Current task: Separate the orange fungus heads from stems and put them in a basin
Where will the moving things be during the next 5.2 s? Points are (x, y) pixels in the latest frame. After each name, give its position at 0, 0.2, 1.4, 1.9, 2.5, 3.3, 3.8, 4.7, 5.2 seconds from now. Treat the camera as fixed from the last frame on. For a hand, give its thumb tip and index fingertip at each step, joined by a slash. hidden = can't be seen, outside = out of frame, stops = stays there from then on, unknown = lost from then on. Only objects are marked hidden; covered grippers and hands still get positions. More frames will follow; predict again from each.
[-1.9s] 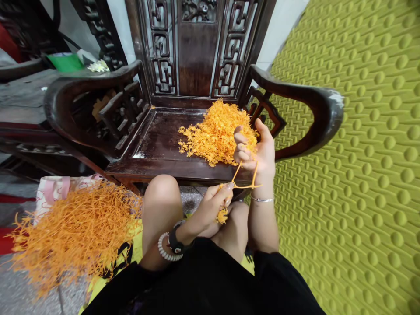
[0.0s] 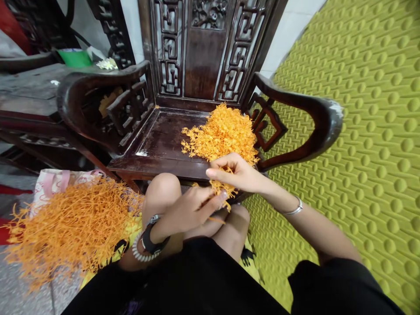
branched orange fungus sprig: (222, 188) (224, 213) (204, 181) (221, 204) (203, 187) (189, 180) (183, 172) (177, 177) (192, 171)
left hand: (223, 194)/(217, 208) (221, 200)/(210, 219) (209, 174)/(210, 195) (221, 192)/(213, 214) (199, 181)/(209, 200) (181, 171)/(190, 188) (149, 159)/(163, 170) (126, 170)/(140, 162) (191, 185)/(187, 166)
right hand: (208, 174)/(225, 181) (214, 162)/(239, 177) (209, 186)/(195, 148) (224, 141)/(237, 171) (227, 120)/(230, 123) (237, 117)/(238, 117) (208, 189)/(200, 162) (192, 169)/(191, 163) (197, 168)/(200, 163)

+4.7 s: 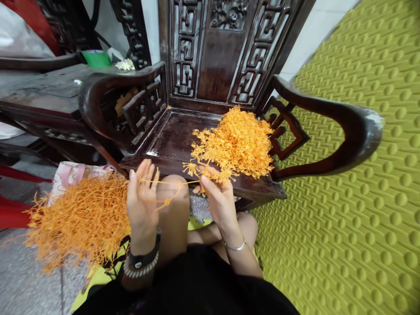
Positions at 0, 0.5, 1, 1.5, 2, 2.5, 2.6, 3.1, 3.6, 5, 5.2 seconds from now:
branched orange fungus sprig: (187, 182) (203, 177) (220, 189) (217, 269) (211, 211) (218, 200) (225, 221) (230, 225) (192, 243) (156, 216) hidden
left hand: (137, 172)/(151, 164) (201, 192)/(198, 172) (221, 211)/(218, 220) (204, 232)/(193, 261) (190, 191)/(193, 200) (213, 195)/(211, 212) (216, 205)/(208, 222) (210, 229)/(197, 252) (184, 216)/(171, 237) (146, 209)/(143, 218) (113, 195)/(118, 200)
right hand: (203, 175)/(202, 169) (208, 175)/(211, 169) (238, 167)/(222, 179) (318, 114)/(296, 146) (243, 127)/(243, 126) (227, 159)/(211, 167) (231, 158)/(220, 180) (319, 157)/(286, 197) (380, 103)/(338, 138) (364, 142)/(324, 155) (259, 136)/(255, 138)

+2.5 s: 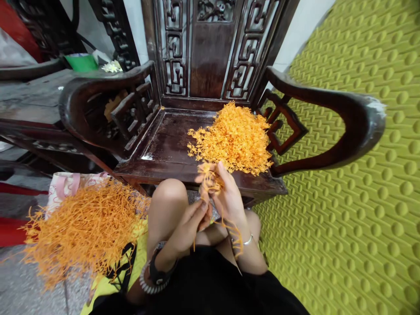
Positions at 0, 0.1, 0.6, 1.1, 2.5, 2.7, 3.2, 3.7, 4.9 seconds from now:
branched orange fungus sprig: (215, 206) (224, 228) (229, 234) (191, 255) (154, 225) hidden hidden hidden hidden
left hand: (210, 200)/(209, 217) (214, 210)/(207, 228) (209, 238)/(197, 263) (180, 226)/(168, 248) (142, 218)/(140, 228) (107, 206)/(114, 210) (108, 207)/(102, 211) (115, 209)/(106, 207) (134, 205)/(117, 206)
right hand: (222, 162)/(206, 170) (225, 161)/(216, 183) (319, 156)/(286, 200) (382, 91)/(338, 132) (366, 135)/(324, 151) (254, 133)/(251, 136) (243, 131)/(268, 122) (230, 128)/(242, 124) (185, 156)/(182, 143)

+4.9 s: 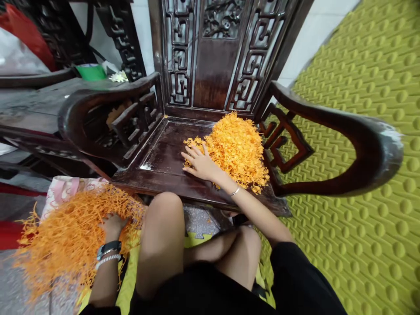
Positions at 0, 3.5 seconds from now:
right hand: (183, 168)/(181, 154) (213, 129)/(213, 130)

